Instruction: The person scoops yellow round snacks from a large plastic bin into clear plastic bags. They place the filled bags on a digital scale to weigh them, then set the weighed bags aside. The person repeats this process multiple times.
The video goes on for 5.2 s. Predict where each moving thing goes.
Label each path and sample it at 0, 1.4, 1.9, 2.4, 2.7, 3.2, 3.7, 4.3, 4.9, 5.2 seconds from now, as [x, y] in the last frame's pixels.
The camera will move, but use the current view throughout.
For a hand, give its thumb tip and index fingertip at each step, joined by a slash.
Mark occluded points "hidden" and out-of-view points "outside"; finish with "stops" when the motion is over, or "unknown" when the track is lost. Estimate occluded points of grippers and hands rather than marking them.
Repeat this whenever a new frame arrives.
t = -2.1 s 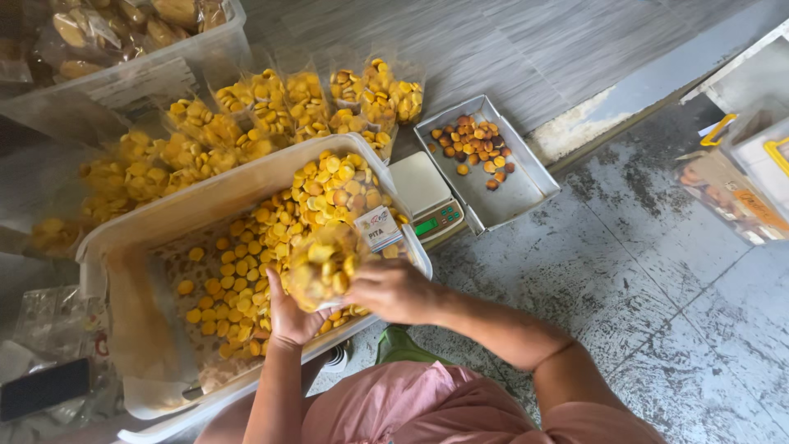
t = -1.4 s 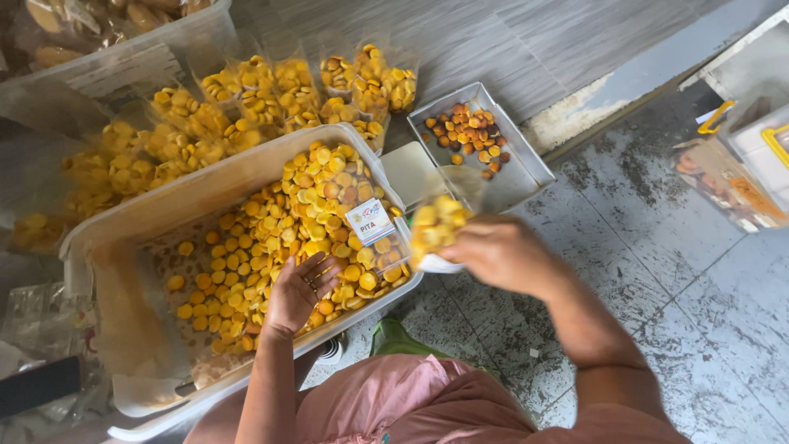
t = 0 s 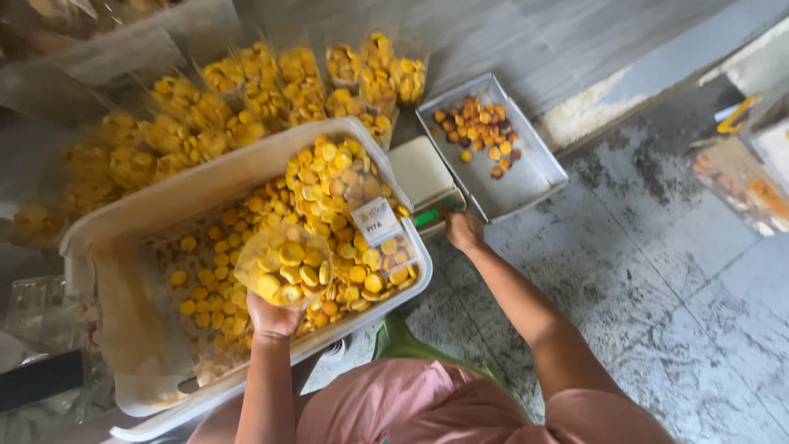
clear bag filled with yellow snacks: [285, 266] [294, 266] [288, 269] [294, 272] [294, 271] [302, 267] stops
right hand: [448, 220]/[440, 214] [441, 206]/[452, 213] [443, 208]/[451, 222] [444, 209]/[450, 221] [441, 206]/[448, 218] [445, 207]/[454, 222] [444, 207]/[452, 222] [457, 199]/[456, 217] stops

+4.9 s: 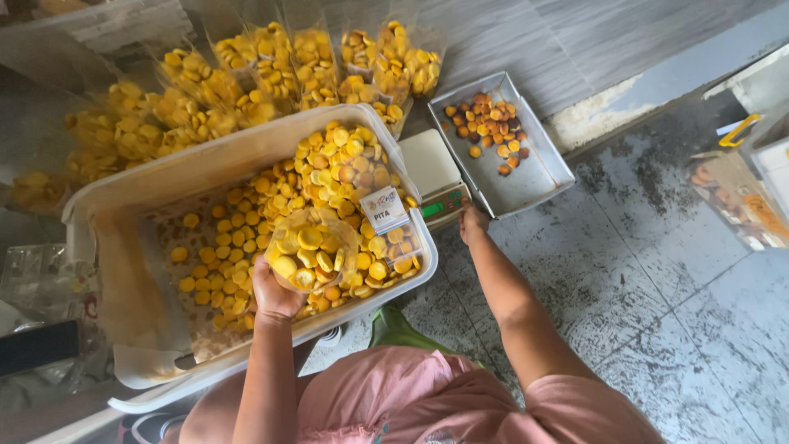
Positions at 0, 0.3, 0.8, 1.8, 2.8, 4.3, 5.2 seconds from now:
clear bag filled with yellow snacks: [311, 252] [308, 250] [311, 252] [315, 257] [284, 250] [288, 243] [288, 242]
left hand: [270, 251]/[299, 233] [268, 249]/[296, 231] [267, 245]/[298, 229] [260, 243]/[308, 230] [237, 249]/[276, 224] [230, 251]/[269, 222] [229, 251]/[269, 221]
right hand: [461, 191]/[464, 206] [464, 188]/[464, 211] [465, 203]/[462, 221] [339, 307]/[343, 304] [453, 223]/[447, 202] [457, 204]/[458, 218] [463, 190]/[460, 210]

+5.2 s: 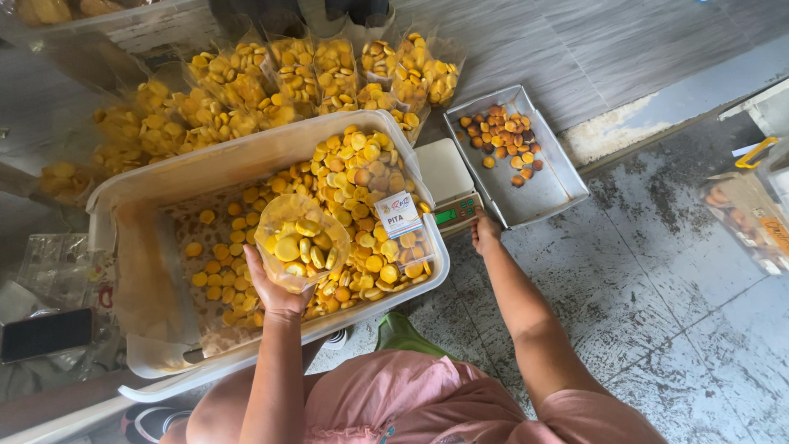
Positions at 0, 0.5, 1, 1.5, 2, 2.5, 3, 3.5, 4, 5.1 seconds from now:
clear bag filled with yellow snacks: [301, 242] [302, 242] [304, 237] [301, 239] [295, 241] [292, 240] [292, 240] [294, 242] [294, 242] [525, 289]
left hand: [243, 247]/[284, 220] [242, 246]/[283, 219] [239, 245]/[283, 217] [239, 247]/[281, 219] [237, 247]/[277, 218] [237, 248]/[273, 218] [234, 247]/[274, 217] [236, 248]/[276, 218] [236, 248]/[275, 219] [312, 239]/[303, 230]
right hand: [475, 199]/[471, 218] [471, 197]/[472, 212] [459, 205]/[466, 218] [470, 192]/[469, 208] [474, 202]/[470, 218] [471, 228]/[463, 244] [461, 225]/[455, 239] [471, 218]/[464, 232] [470, 219]/[465, 232] [501, 276]/[508, 274]

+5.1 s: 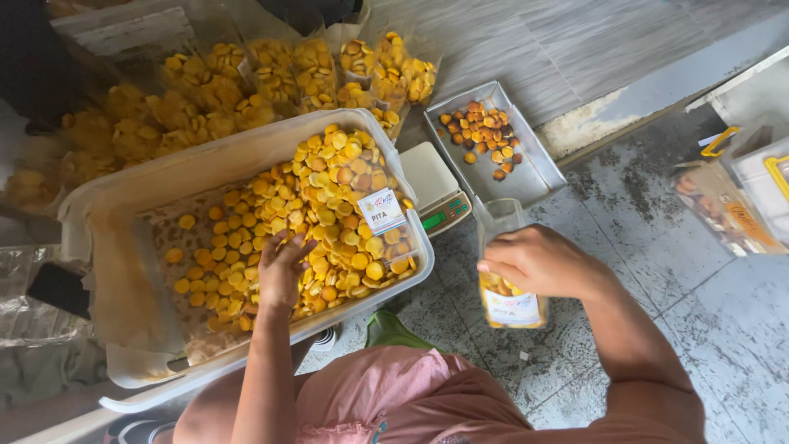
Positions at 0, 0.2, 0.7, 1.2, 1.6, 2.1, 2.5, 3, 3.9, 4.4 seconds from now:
clear bag filled with yellow snacks: [509, 277] [474, 233] [434, 160] [434, 161] [434, 161] [434, 160] [431, 162] [413, 115] [403, 118] [403, 118]
left hand: [296, 240]/[287, 232] [298, 253]/[271, 230] [299, 249]/[262, 230] [294, 243]/[260, 231] [294, 241]/[259, 230] [292, 241]/[258, 229] [293, 240]/[261, 228] [293, 244]/[263, 232] [323, 243]/[309, 234] [353, 252]/[342, 237]
right hand: [485, 267]/[492, 264] [477, 222]/[486, 225] [440, 188]/[446, 171] [454, 170]/[469, 143] [455, 165]/[467, 145] [450, 147]/[454, 132] [432, 184]/[435, 174] [407, 96]/[415, 98] [391, 203]/[392, 190] [399, 180]/[400, 178]

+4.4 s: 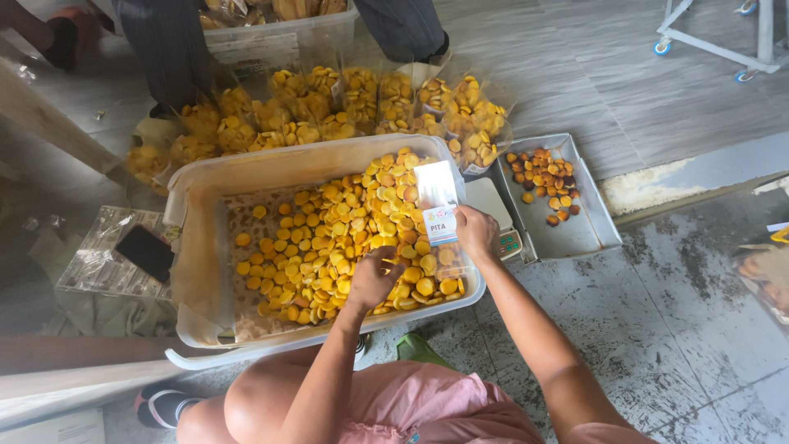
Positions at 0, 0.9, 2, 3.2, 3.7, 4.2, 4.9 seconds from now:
empty clear bag with PITA label: [440, 220] [400, 286] [397, 279] [376, 281] [358, 265] [370, 245] [389, 225]
left hand: [403, 266]/[394, 251] [374, 244]/[375, 238] [375, 244]/[375, 235] [374, 245]/[379, 246] [382, 248]/[382, 244] [373, 245]/[360, 228] [368, 243]/[373, 233]
right hand: [455, 209]/[456, 207] [392, 240]/[394, 230] [391, 243]/[391, 239] [389, 269]/[391, 245] [392, 248]/[393, 245] [390, 250]/[381, 243] [406, 250]/[383, 239]

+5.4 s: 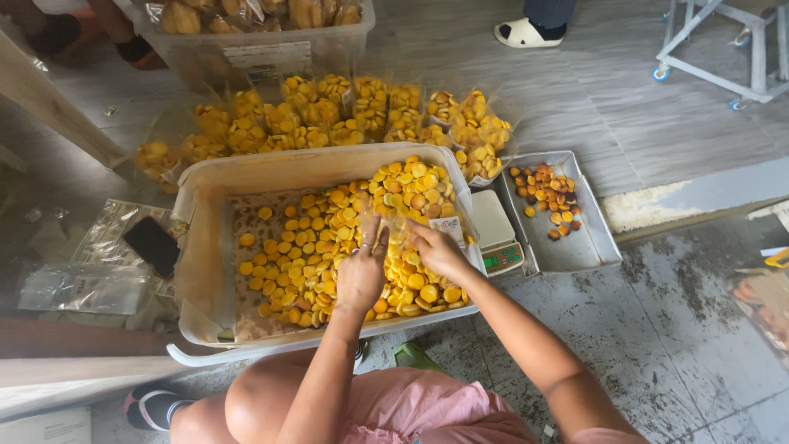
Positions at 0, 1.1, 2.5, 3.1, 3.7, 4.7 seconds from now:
empty clear bag with PITA label: [394, 232] [390, 279] [413, 257] [416, 265] [415, 258] [382, 251]
left hand: [371, 261]/[384, 227] [382, 251]/[368, 215] [400, 269]/[393, 228] [394, 257]/[388, 227] [393, 264]/[390, 231] [324, 230]/[344, 210]
right hand: [415, 242]/[408, 220] [373, 294]/[362, 270] [385, 260]/[372, 257] [382, 267]/[375, 270] [378, 277]/[373, 282] [386, 275]/[361, 258]

